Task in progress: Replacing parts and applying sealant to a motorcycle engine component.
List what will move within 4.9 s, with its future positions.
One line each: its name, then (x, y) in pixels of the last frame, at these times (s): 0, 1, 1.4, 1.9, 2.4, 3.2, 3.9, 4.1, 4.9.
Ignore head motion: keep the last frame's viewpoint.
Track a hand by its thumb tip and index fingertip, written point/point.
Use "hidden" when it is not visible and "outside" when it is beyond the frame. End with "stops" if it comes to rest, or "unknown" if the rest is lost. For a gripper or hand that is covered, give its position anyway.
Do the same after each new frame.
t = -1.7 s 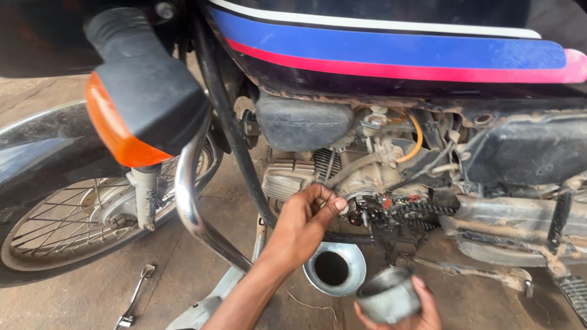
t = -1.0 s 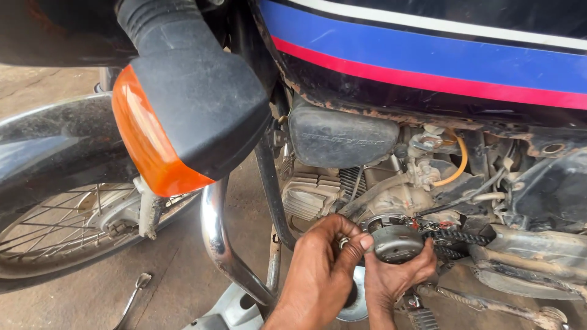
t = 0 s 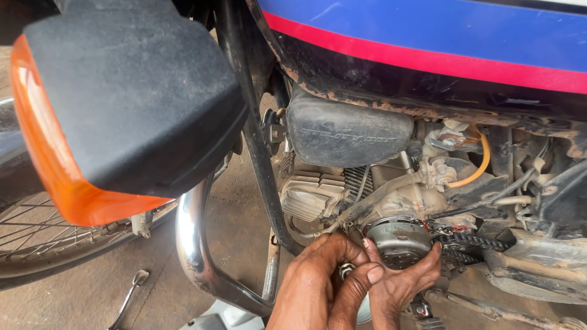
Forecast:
round metal flywheel rotor: (400, 242) (391, 240) (406, 245) (396, 248) (401, 242) (394, 245) (401, 256) stops
small metal nut: (347, 271) (356, 276) (356, 282) (359, 282) (368, 285) (363, 291) hidden hidden hidden
flat metal washer: hidden hidden hidden hidden hidden hidden (400, 319) outside outside
left hand: (375, 268)/(362, 268) (384, 275)/(368, 274) (387, 284)/(370, 278) (388, 284)/(371, 280) (395, 290)/(379, 283) (396, 295)/(374, 283) (398, 316)/(388, 312) outside outside
right hand: (362, 247)/(440, 246) (371, 265)/(398, 236) (369, 248)/(444, 244) (372, 270)/(411, 236) (367, 253)/(431, 235) (362, 252)/(440, 238) (436, 327)/(441, 308) outside outside

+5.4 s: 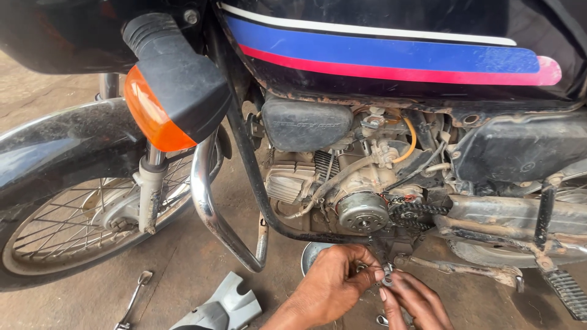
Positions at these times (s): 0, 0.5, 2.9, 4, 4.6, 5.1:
small metal nut: (360, 269) hidden hidden (368, 230) stops
left hand: (376, 277)/(374, 276) (368, 262)/(363, 266) (300, 237)/(301, 234) (351, 226)/(347, 210) stops
right hand: (387, 292)/(396, 276) (405, 288)/(397, 282) unknown

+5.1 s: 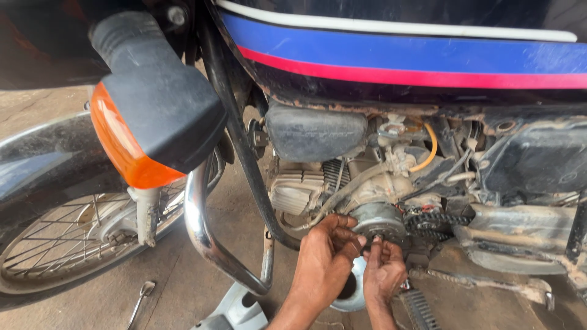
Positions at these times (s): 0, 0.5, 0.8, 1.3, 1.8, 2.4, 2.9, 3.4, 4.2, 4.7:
left hand: (357, 244)/(352, 225) (355, 244)/(350, 226) (359, 243)/(353, 225) (363, 246)/(360, 226) (364, 245)/(360, 224) (365, 249)/(361, 228) (368, 248)/(364, 229) stops

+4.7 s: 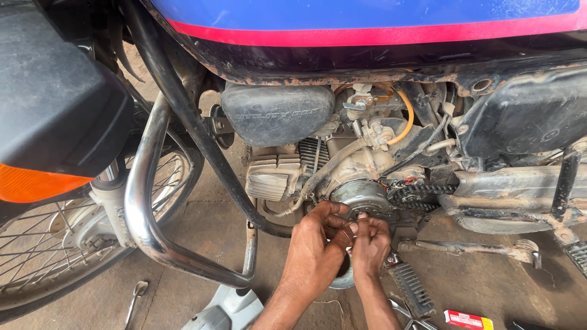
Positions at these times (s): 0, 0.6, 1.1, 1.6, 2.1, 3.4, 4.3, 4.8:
left hand: (351, 230)/(345, 211) (352, 230)/(345, 211) (352, 230)/(345, 210) (351, 229)/(345, 210) (352, 230)/(346, 210) (353, 230)/(346, 210) (364, 241)/(354, 222) (370, 253)/(362, 232)
right hand: (365, 216)/(359, 223) (362, 217)/(365, 220) (362, 216)/(363, 220) (361, 215)/(362, 219) (366, 216)/(361, 224) (363, 213)/(363, 218) (383, 313)/(384, 314) outside

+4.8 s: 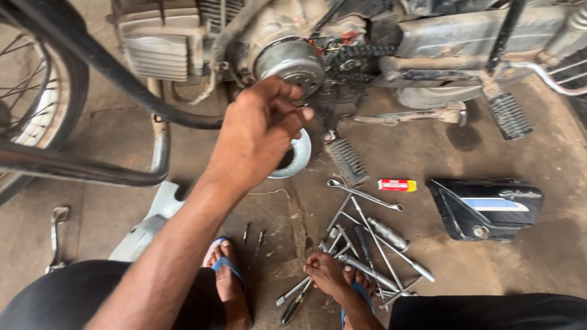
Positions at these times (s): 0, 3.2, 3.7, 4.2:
left hand: (307, 115)/(298, 95) (302, 195)/(308, 176) (301, 183)/(301, 173) (287, 126)/(286, 102)

